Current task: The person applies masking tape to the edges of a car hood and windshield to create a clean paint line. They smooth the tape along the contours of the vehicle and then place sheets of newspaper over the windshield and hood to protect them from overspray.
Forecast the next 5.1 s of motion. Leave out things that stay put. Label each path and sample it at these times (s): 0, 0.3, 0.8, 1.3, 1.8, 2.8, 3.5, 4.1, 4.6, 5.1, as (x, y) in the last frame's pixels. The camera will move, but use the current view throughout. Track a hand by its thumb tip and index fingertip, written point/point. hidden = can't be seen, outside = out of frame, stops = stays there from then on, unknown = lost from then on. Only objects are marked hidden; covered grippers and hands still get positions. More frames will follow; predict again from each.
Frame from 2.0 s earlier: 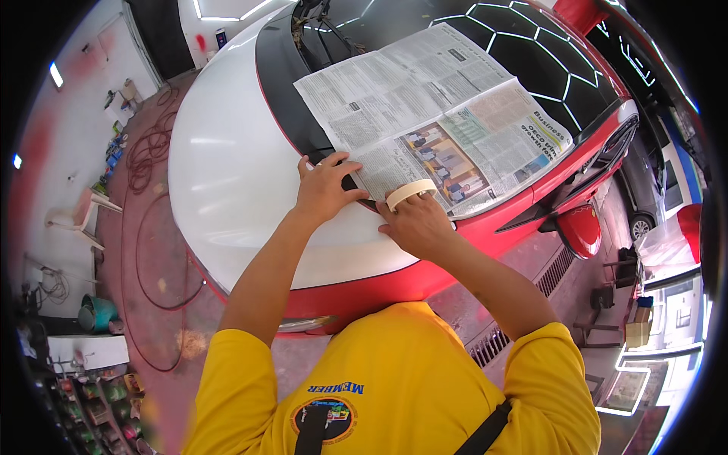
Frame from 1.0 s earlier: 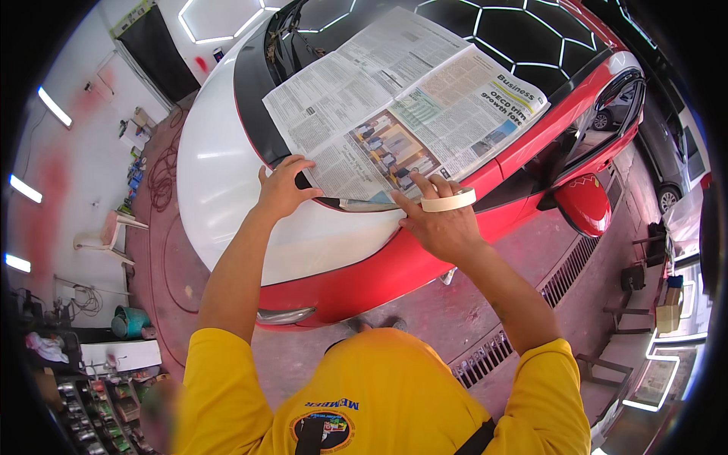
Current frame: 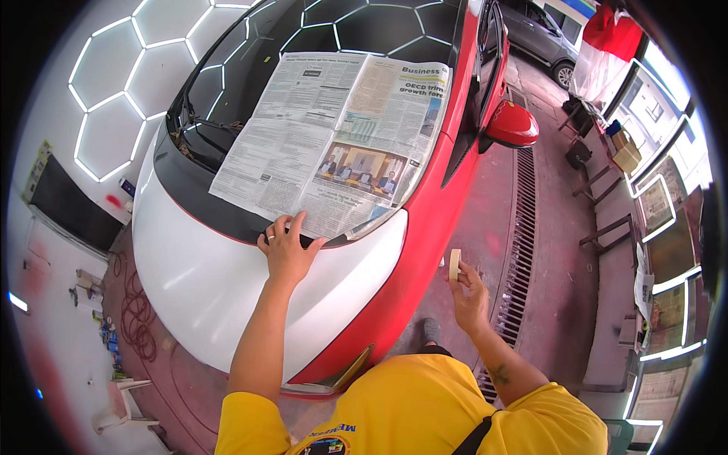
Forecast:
roll of cream masking tape: (455, 265) (456, 285) (404, 282) (370, 308) (379, 335) (459, 248) (390, 206) (389, 197) (386, 197) (391, 202)
left hand: (321, 243)/(303, 215) (329, 240)/(311, 214) (366, 314)/(361, 297) (360, 332)/(357, 316) (369, 354)/(364, 334) (330, 289)/(323, 292) (323, 235)/(320, 236) (330, 235)/(325, 237) (329, 236)/(324, 238) (328, 237)/(313, 232)
right hand: (451, 281)/(459, 259) (450, 301)/(454, 292) (403, 311)/(404, 295) (375, 333)/(377, 300) (376, 354)/(372, 323) (462, 234)/(463, 226) (358, 237)/(356, 231) (351, 225)/(360, 229) (348, 229)/(361, 230) (353, 232)/(367, 225)

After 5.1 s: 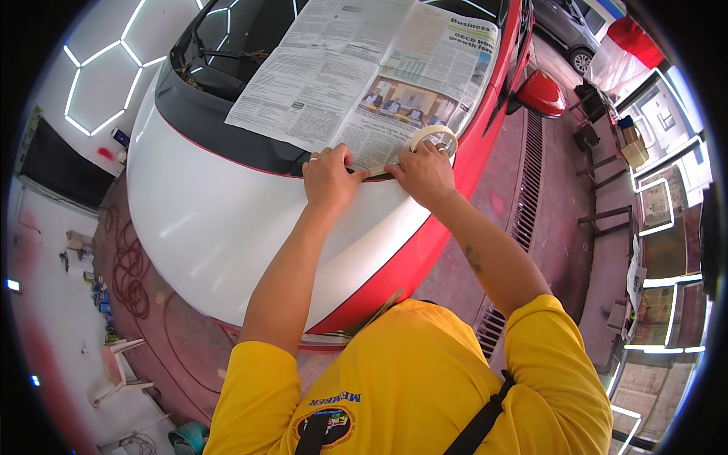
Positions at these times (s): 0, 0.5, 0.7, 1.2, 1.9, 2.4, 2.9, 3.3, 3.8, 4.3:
roll of cream masking tape: (433, 143) (438, 135) (439, 129) (499, 344) (479, 358) (467, 365) (455, 378) (445, 388) (444, 420) (434, 420)
left hand: (363, 173)/(347, 166) (376, 174)/(349, 170) (367, 177)/(338, 171) (395, 168)/(367, 167) (413, 258)/(393, 269) (345, 389)/(332, 387) (345, 382)/(334, 379) (295, 402)/(287, 397) (292, 393)/(286, 390) (288, 397)/(282, 392)
right hand: (391, 169)/(406, 164) (391, 165)/(410, 160) (398, 159)/(418, 151) (474, 341)/(484, 337) (480, 366)/(490, 357) (467, 365)/(474, 353) (466, 376)/(462, 373) (435, 380)/(437, 377) (435, 416)/(439, 411) (430, 412)/(430, 409)

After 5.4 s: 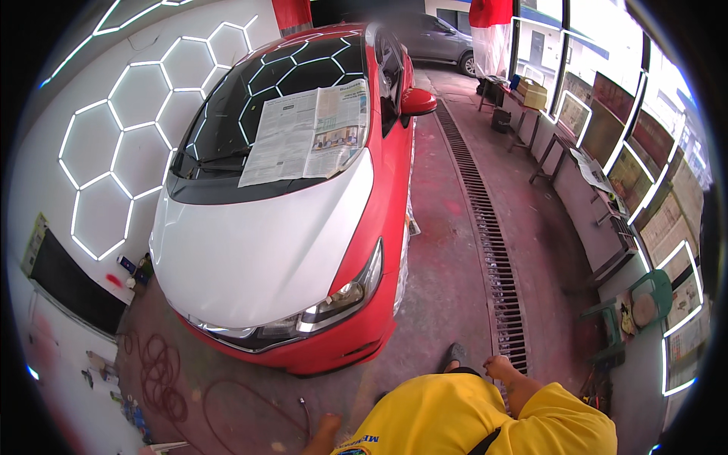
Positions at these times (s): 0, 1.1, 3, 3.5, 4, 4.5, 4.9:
roll of cream masking tape: hidden hidden (432, 97) (409, 99) (396, 91) (388, 87) (367, 56)
left hand: (343, 412)/(338, 417) (375, 360)/(366, 367) (437, 104)/(430, 95) (417, 104)/(410, 99) (394, 96)/(392, 93) (396, 91)/(393, 92) (366, 107)/(365, 107)
right hand: (485, 371)/(483, 368) (519, 345)/(527, 339) (437, 110)/(432, 103) (419, 109)/(411, 103) (409, 101)/(397, 96) (404, 87)/(393, 87) (372, 62)/(365, 64)

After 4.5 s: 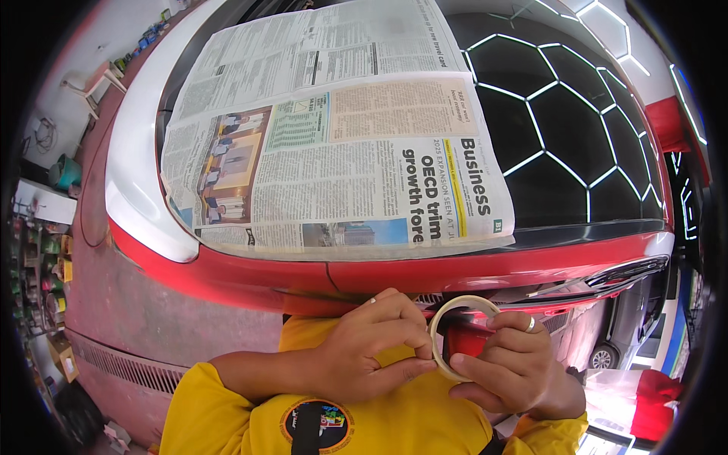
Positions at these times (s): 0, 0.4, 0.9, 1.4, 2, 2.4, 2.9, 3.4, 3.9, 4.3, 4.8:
roll of cream masking tape: (466, 336) (620, 250) (602, 259) (596, 259) (595, 259) (594, 259) (594, 254) (598, 249) (600, 251) (594, 254) (593, 252)
left hand: (427, 366)/(422, 356) (345, 250)/(333, 248) (368, 256)/(352, 255) (371, 255)/(353, 252) (370, 256)/(352, 254) (369, 258)/(351, 252) (361, 258)/(346, 226) (348, 248)/(343, 208) (359, 255)/(361, 218) (376, 251)/(385, 212) (382, 251)/(392, 209)
right hand: (454, 388)/(450, 361) (597, 267)/(588, 241) (592, 269)/(572, 245) (591, 268)/(570, 243) (592, 268)/(572, 243) (591, 268)/(572, 242) (588, 263)/(571, 239) (593, 255)/(575, 235) (596, 260)/(580, 238) (594, 264)/(573, 242) (594, 262)/(574, 237)

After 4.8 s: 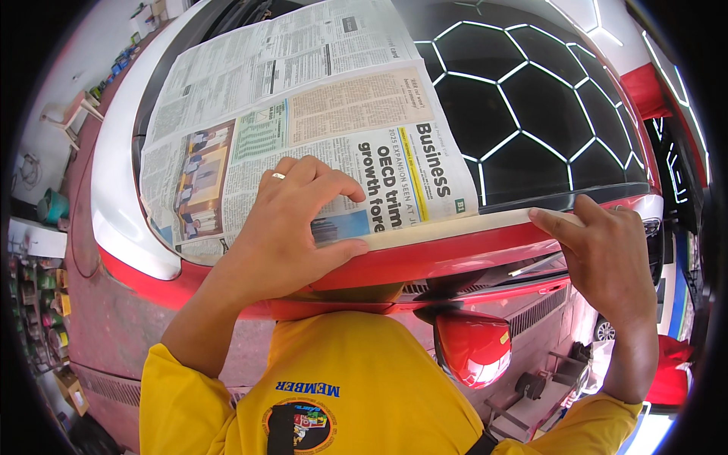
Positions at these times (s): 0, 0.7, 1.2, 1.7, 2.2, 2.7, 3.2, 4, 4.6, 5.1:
roll of cream masking tape: (571, 221) (566, 221) (562, 225) (570, 223) (560, 225) (557, 222) (552, 224) (554, 225) (640, 231) (627, 200)
left hand: (349, 245)/(351, 203) (367, 241)/(376, 193) (374, 240)/(383, 189) (392, 236)/(405, 182) unknown
right hand: (573, 231)/(548, 208) (571, 235)/(543, 209) (568, 240)/(539, 211) (571, 234)/(546, 212) (561, 238)/(538, 215) (559, 236)/(534, 211) (556, 240)/(533, 213) (556, 242)/(535, 216) (623, 219)/(615, 189) (610, 196)/(625, 181)

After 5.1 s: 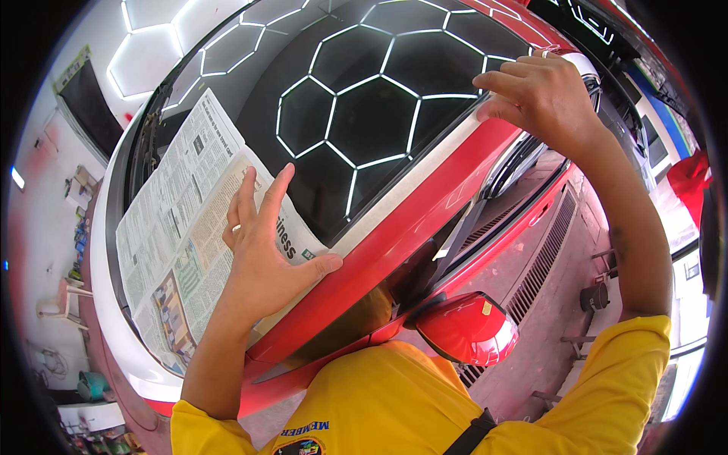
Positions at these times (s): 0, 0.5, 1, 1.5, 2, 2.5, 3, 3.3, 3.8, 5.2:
roll of cream masking tape: (506, 100) (500, 107) (496, 109) (496, 101) (498, 108) (495, 108) (494, 110) (493, 110) stops
left hand: (330, 263)/(289, 172) (332, 261)/(294, 172) (339, 253)/(305, 160) (358, 230)/(329, 135) (362, 226)/(330, 134) (369, 221)/(340, 129) (369, 220)/(341, 127) (378, 211)/(351, 117) (375, 210)/(350, 116) (398, 183)/(375, 94)
right hand: (485, 113)/(491, 84) (478, 117)/(491, 96) (480, 119)/(485, 94) (481, 109)/(489, 83) (483, 117)/(495, 96) (480, 117)/(494, 98) (480, 118)/(490, 96) (480, 120)/(492, 99) (477, 116)/(489, 98) (473, 117)/(483, 96)

